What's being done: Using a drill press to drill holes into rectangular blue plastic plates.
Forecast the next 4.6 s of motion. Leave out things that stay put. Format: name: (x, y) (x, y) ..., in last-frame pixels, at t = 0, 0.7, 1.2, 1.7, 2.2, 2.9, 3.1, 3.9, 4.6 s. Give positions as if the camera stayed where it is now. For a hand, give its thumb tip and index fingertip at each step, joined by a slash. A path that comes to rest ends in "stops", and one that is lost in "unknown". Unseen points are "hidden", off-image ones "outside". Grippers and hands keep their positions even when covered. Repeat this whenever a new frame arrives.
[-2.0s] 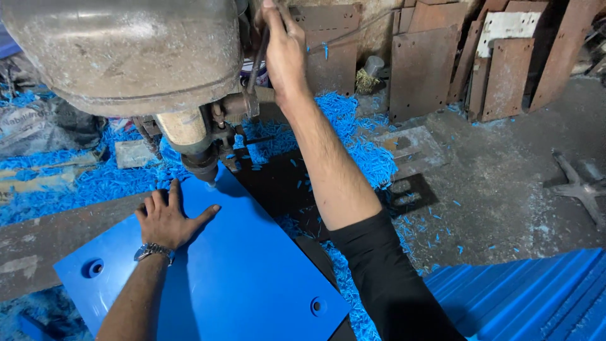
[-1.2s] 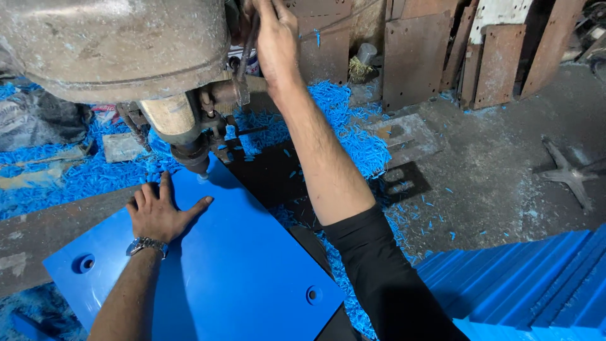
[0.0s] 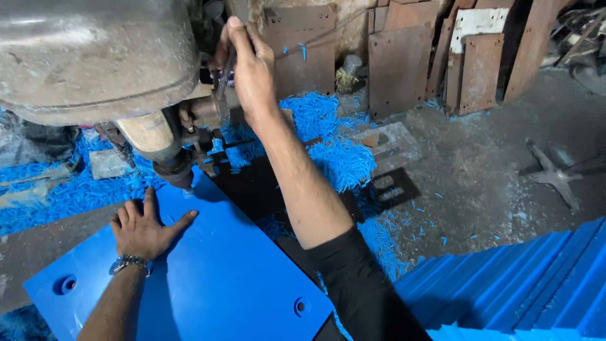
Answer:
blue plastic plate with corner holes: (182, 286) (184, 287) (182, 285) (182, 285) (183, 283) (199, 292) stops
metal drill press feed handle: (227, 68) (229, 76) (227, 78) (223, 77) (224, 81) (238, 79) (233, 85) stops
right hand: (234, 20)/(222, 47) (237, 32)/(225, 51) (240, 36)/(230, 58) (244, 41)/(229, 66) (246, 47)/(235, 69) (265, 48)/(259, 65) (267, 54)/(261, 75) (273, 65)/(268, 84) (270, 70)/(264, 84)

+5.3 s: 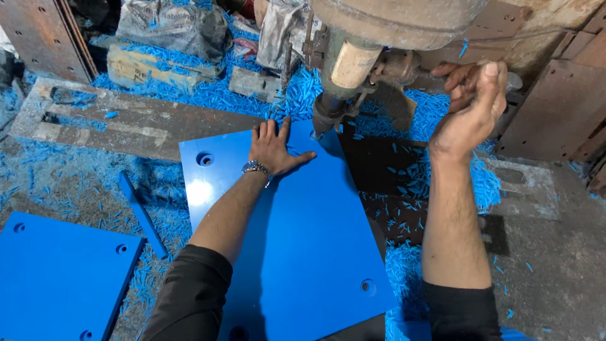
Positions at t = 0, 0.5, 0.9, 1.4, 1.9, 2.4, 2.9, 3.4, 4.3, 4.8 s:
metal drill press feed handle: (440, 74) (442, 76) (443, 80) (443, 81) (444, 89) (442, 88) (436, 88) (435, 87) (430, 92) (431, 93)
right hand: (497, 70)/(471, 89) (500, 73)/(470, 87) (491, 75)/(470, 95) (484, 78)/(463, 103) (485, 90)/(463, 99) (476, 87)/(456, 95) (473, 90)/(455, 101) (466, 96)/(450, 106) (452, 115)/(450, 122) (445, 123)/(450, 127)

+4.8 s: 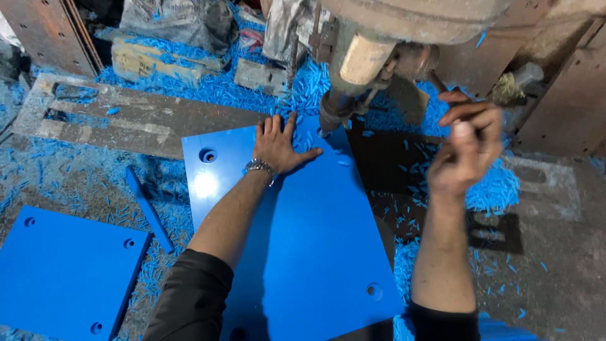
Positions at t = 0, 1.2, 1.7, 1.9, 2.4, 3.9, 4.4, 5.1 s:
blue plastic plate with corner holes: (286, 222) (275, 229) (280, 236) (279, 239) (227, 272) (68, 331) (103, 311) (90, 308)
metal drill press feed handle: (445, 93) (416, 116) (416, 116) (416, 116) (416, 116) hidden hidden hidden
left hand: (320, 154)/(291, 111) (311, 153)/(288, 122) (215, 240)/(187, 229) (206, 246)/(196, 248) (132, 308)/(132, 293) outside/(161, 332) (173, 315)/(186, 304) (176, 303)/(174, 301)
right hand: (459, 123)/(464, 127) (435, 165)/(415, 181) (384, 300)/(398, 292) (383, 306)/(393, 297) (370, 327)/(369, 309) (176, 256)/(178, 257) (146, 267)/(150, 249) (320, 217)/(311, 209)

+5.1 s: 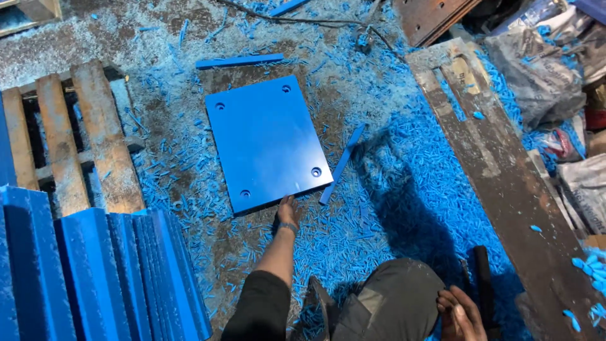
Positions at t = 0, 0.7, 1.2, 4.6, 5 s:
blue plastic plate with corner holes: (267, 140) (367, 153) stops
blue plastic plate with corner holes: hidden hidden hidden (457, 282) (415, 273)
left hand: (289, 196)/(287, 192) (464, 252)/(465, 248) outside (372, 182)/(361, 191) (346, 188)/(338, 194)
right hand: (460, 311)/(456, 293) outside outside outside outside

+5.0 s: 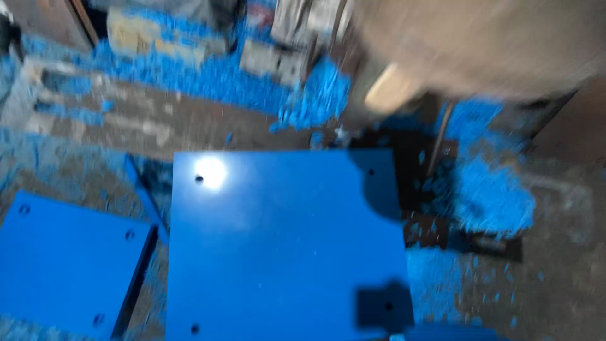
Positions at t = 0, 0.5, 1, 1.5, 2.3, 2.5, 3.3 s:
blue plastic plate with corner holes: (288, 242) (296, 214) (286, 244) (276, 233) (283, 234) (280, 230) (281, 237)
metal drill press feed handle: (440, 137) (440, 137) (440, 137) (440, 137) (440, 137) (451, 141) (493, 157)
left hand: (173, 263)/(182, 267) (185, 253)/(189, 259) (184, 260)/(182, 252) (176, 254)/(175, 251) (334, 179)/(309, 133) (351, 166)/(320, 117) (355, 172)/(322, 122)
right hand: (411, 306)/(409, 300) (415, 300)/(414, 294) (394, 319)/(416, 271) (393, 301)/(404, 252) (597, 131)/outside unknown

